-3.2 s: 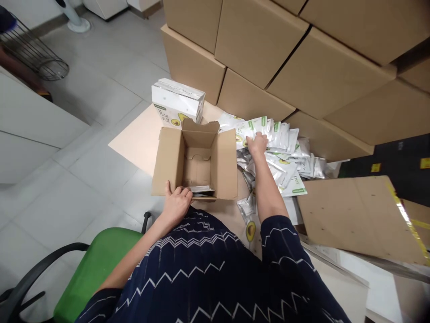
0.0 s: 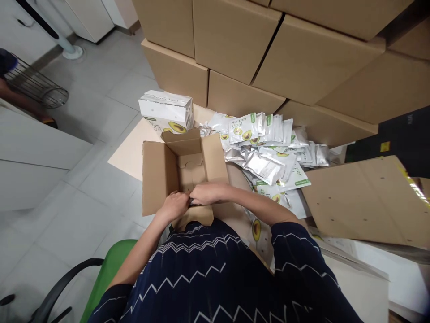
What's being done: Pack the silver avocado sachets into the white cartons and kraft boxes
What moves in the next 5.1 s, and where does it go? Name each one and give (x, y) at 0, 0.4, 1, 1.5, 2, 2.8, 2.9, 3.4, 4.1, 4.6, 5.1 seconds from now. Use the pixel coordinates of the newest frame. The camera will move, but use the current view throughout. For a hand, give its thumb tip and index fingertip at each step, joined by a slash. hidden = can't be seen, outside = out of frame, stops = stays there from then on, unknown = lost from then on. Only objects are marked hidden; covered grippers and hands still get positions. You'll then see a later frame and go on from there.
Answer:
open kraft box: (187, 175) (186, 177) (185, 178) (185, 186) (183, 176) stops
silver avocado sachet: (243, 128) (243, 129) (233, 134) (186, 161) (189, 188) (192, 191) (193, 191) (191, 192) (194, 191) (196, 191) hidden
silver avocado sachet: hidden hidden hidden hidden hidden (205, 130) (205, 130) (197, 128) (220, 126) (186, 182) (187, 186)
left hand: (189, 199)/(190, 201) (193, 201)/(194, 204) (193, 201)/(194, 202) (197, 201)/(196, 205) (188, 194)/(189, 193) (187, 198)/(193, 200) (187, 198)/(193, 200) (185, 199)/(191, 202) (183, 196)/(192, 195) (184, 193)/(187, 194) (186, 190)/(185, 185)
right hand: (193, 202)/(196, 205) (249, 134)/(255, 131) (241, 137)/(241, 133) (211, 163)/(202, 157) (195, 189)/(190, 191) (215, 126)/(218, 127) (213, 127)/(216, 128) (192, 134)/(198, 126) (226, 130)/(228, 123) (188, 184)/(187, 184) unknown

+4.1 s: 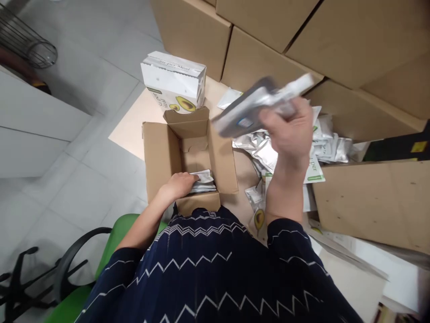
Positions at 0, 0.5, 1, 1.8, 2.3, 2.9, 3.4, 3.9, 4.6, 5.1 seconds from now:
silver avocado sachet: (252, 108) (193, 168) (194, 173) (202, 176) (202, 176) (198, 177) (202, 177) (202, 178) hidden hidden
silver avocado sachet: (274, 158) (274, 158) (274, 158) (272, 157) (278, 156) (190, 150) (215, 143) (209, 142) (190, 164) (192, 164)
left hand: (189, 182)/(198, 181) (190, 179)/(192, 179) (193, 177)/(192, 171) (194, 173)/(193, 172) (192, 172)/(193, 168) (192, 173)/(193, 169) (191, 174)/(194, 169) (190, 175)/(194, 166) (189, 174)/(191, 168) (192, 174)/(192, 163)
right hand: (256, 113)/(259, 103) (195, 169)/(193, 169) unknown

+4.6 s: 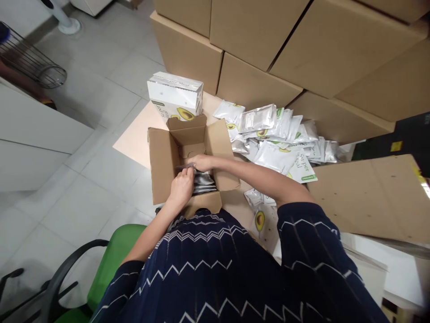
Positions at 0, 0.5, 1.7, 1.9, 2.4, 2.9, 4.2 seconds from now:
silver avocado sachet: (191, 167) (193, 167) (199, 171) (200, 174) hidden hidden hidden
silver avocado sachet: (257, 119) (257, 119) (253, 122) (204, 136) (192, 163) (195, 167) (197, 162)
left hand: (191, 176)/(192, 171) (193, 176)/(192, 166) (194, 177)/(194, 171) (195, 178)/(194, 171) (189, 177)/(194, 168) (190, 173)/(192, 164) (186, 172)/(188, 161)
right hand: (193, 169)/(192, 170) (198, 169)/(198, 171) (271, 121)/(264, 126) (225, 134)/(218, 137) (193, 165)/(191, 164) unknown

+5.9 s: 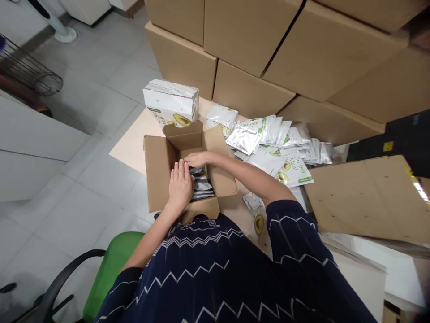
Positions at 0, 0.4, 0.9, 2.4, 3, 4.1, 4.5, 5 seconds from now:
silver avocado sachet: (243, 138) (239, 139) (241, 142) (193, 165) (193, 162) (193, 164) hidden hidden
silver avocado sachet: hidden hidden hidden (243, 138) (244, 139) (185, 149) (184, 156) (193, 162)
left hand: (191, 177)/(186, 163) (192, 178)/(187, 166) (192, 178)/(187, 167) (193, 177)/(188, 167) (195, 179)/(190, 173) (195, 180)/(191, 175) (195, 181)/(191, 174) (198, 178)/(189, 169)
right hand: (184, 166)/(186, 168) (232, 130)/(236, 122) (250, 144)/(247, 139) (186, 164)/(188, 166) (254, 139)/(261, 138) (201, 150)/(192, 149) (194, 154)/(187, 153) (193, 164)/(192, 163)

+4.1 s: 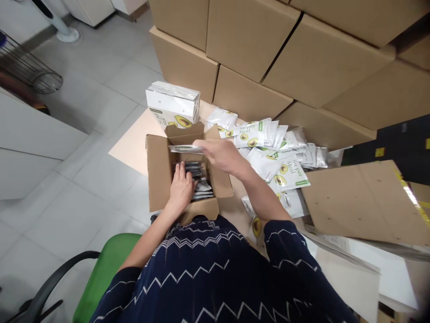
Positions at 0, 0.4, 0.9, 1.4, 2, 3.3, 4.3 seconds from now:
silver avocado sachet: (187, 149) (184, 157) (192, 163) (197, 168) (196, 162) (197, 162) hidden
silver avocado sachet: (222, 118) (222, 118) (222, 118) (222, 118) (221, 118) (239, 143) (187, 157)
left hand: (195, 181)/(191, 176) (195, 182)/(191, 175) (198, 179)/(189, 169) (199, 176)/(189, 160) stops
right hand: (202, 150)/(193, 149) (194, 154)/(187, 154) (193, 165)/(192, 164) unknown

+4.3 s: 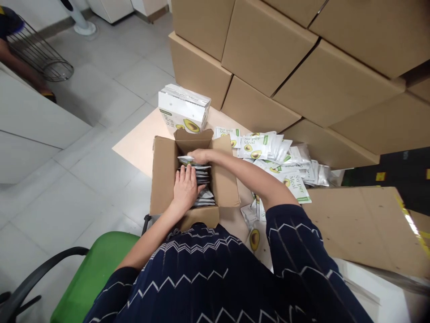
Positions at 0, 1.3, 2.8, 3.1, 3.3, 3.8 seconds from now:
right hand: (194, 164)/(192, 164) (236, 146)/(232, 136) unknown

